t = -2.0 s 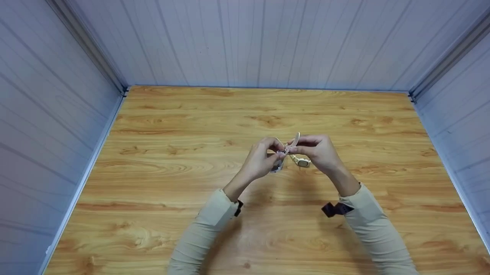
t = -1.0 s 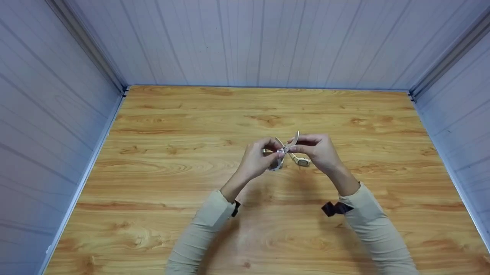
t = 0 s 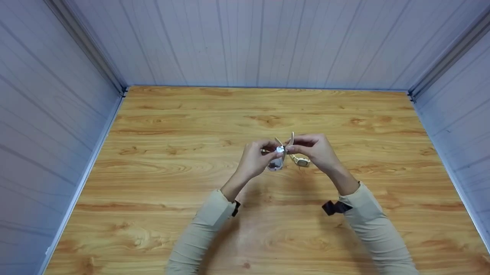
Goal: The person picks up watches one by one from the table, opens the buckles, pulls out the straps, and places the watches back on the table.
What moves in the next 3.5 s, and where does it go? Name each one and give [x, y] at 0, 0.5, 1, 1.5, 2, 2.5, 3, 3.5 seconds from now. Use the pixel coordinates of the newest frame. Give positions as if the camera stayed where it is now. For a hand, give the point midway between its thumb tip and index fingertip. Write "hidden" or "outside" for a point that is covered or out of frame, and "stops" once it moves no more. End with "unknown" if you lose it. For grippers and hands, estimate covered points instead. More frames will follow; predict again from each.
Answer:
white wristwatch: [279, 156] [277, 158] [277, 158] [276, 157] [276, 156] [274, 157] [268, 157] [259, 158]
left hand: [279, 150] [279, 151] [278, 149] [275, 145] [268, 140] [263, 142] [255, 143] [247, 145]
right hand: [284, 144] [280, 148] [279, 149] [282, 150] [286, 143] [281, 143] [275, 143] [268, 145]

